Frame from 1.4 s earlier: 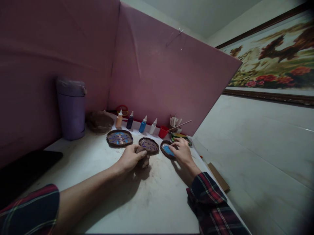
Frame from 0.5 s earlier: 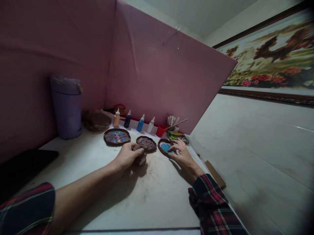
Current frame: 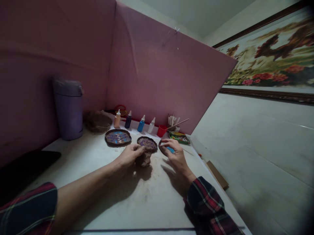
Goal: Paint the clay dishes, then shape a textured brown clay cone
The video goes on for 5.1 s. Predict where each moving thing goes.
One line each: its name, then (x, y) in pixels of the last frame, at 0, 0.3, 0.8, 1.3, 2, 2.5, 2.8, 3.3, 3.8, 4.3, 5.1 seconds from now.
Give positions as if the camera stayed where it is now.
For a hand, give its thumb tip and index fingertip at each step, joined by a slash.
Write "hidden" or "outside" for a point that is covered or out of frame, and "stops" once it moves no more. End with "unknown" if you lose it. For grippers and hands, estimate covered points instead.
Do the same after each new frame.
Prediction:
brown clay lump: (142, 157) (143, 157) (146, 157) (145, 159) (145, 159) (149, 154) (147, 154) (149, 153) (150, 152) stops
left hand: (149, 147)/(144, 154) (152, 157)/(141, 155) (153, 150)/(149, 155) (153, 151)/(149, 155) (151, 147)/(151, 152) (158, 159)/(153, 154) (156, 158)/(152, 153) (156, 162)/(149, 145) (153, 162)/(151, 144) (149, 157)/(150, 159) (150, 157)/(151, 146)
right hand: (163, 147)/(161, 147) (148, 151)/(148, 149) (152, 155)/(151, 148) (154, 155)/(150, 146) (153, 152)/(153, 154) (157, 148)/(157, 150) (155, 149)/(154, 148) (155, 150)/(157, 151) (156, 149)/(158, 151) stops

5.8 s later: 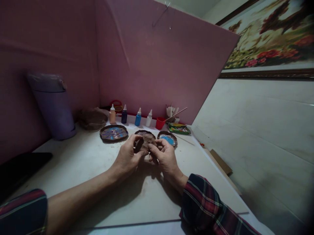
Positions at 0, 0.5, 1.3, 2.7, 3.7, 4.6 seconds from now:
left hand: (148, 150)/(145, 141) (151, 149)/(145, 140) (144, 144)/(140, 143) (144, 140)/(143, 142) (150, 152)/(148, 152) (149, 153)/(147, 150)
right hand: (150, 143)/(154, 143) (150, 143)/(153, 144) (146, 151)/(148, 137) (154, 140)/(154, 142) (151, 143)/(156, 138) (150, 143)/(155, 138)

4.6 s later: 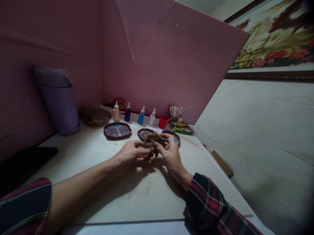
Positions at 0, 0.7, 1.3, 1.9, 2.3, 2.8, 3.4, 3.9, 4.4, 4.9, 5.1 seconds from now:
left hand: (153, 151)/(150, 148) (150, 146)/(153, 147) (149, 149)/(152, 149) (150, 148)/(151, 148) (153, 149)/(150, 149) (153, 148)/(151, 148) (153, 150)/(151, 149) (148, 142)/(150, 147) (147, 149)/(148, 145) (151, 145)/(148, 146) (150, 147)/(147, 147)

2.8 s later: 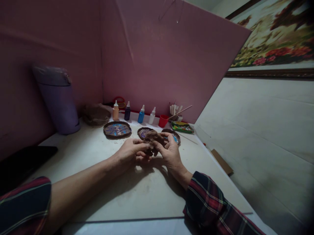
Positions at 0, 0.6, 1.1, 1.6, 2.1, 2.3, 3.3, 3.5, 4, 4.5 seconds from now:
left hand: (153, 146)/(151, 147) (153, 149)/(150, 148) (148, 140)/(150, 145) (147, 147)/(148, 144) (150, 144)/(148, 145) (150, 146)/(147, 146) (150, 148)/(147, 147) (150, 142)/(149, 144) (154, 147)/(149, 146) (150, 140)/(149, 144)

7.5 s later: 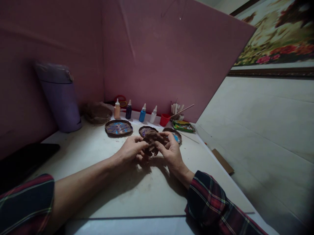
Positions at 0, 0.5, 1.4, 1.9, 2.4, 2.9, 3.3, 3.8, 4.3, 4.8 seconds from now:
left hand: (151, 146)/(149, 144) (155, 143)/(150, 146) (156, 146)/(151, 146) (153, 145)/(151, 145) (148, 133)/(151, 143) (150, 137)/(149, 142) (148, 139)/(149, 142) (150, 137)/(150, 141) (148, 141)/(148, 143) (151, 138)/(150, 143)

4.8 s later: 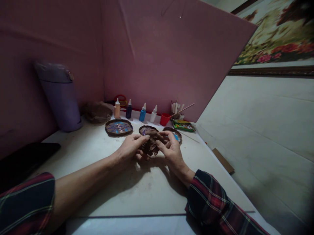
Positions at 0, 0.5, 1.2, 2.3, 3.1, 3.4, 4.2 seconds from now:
left hand: (151, 137)/(150, 142) (149, 139)/(149, 141) (149, 142)/(148, 142) (150, 136)/(151, 143) (153, 143)/(152, 144) stops

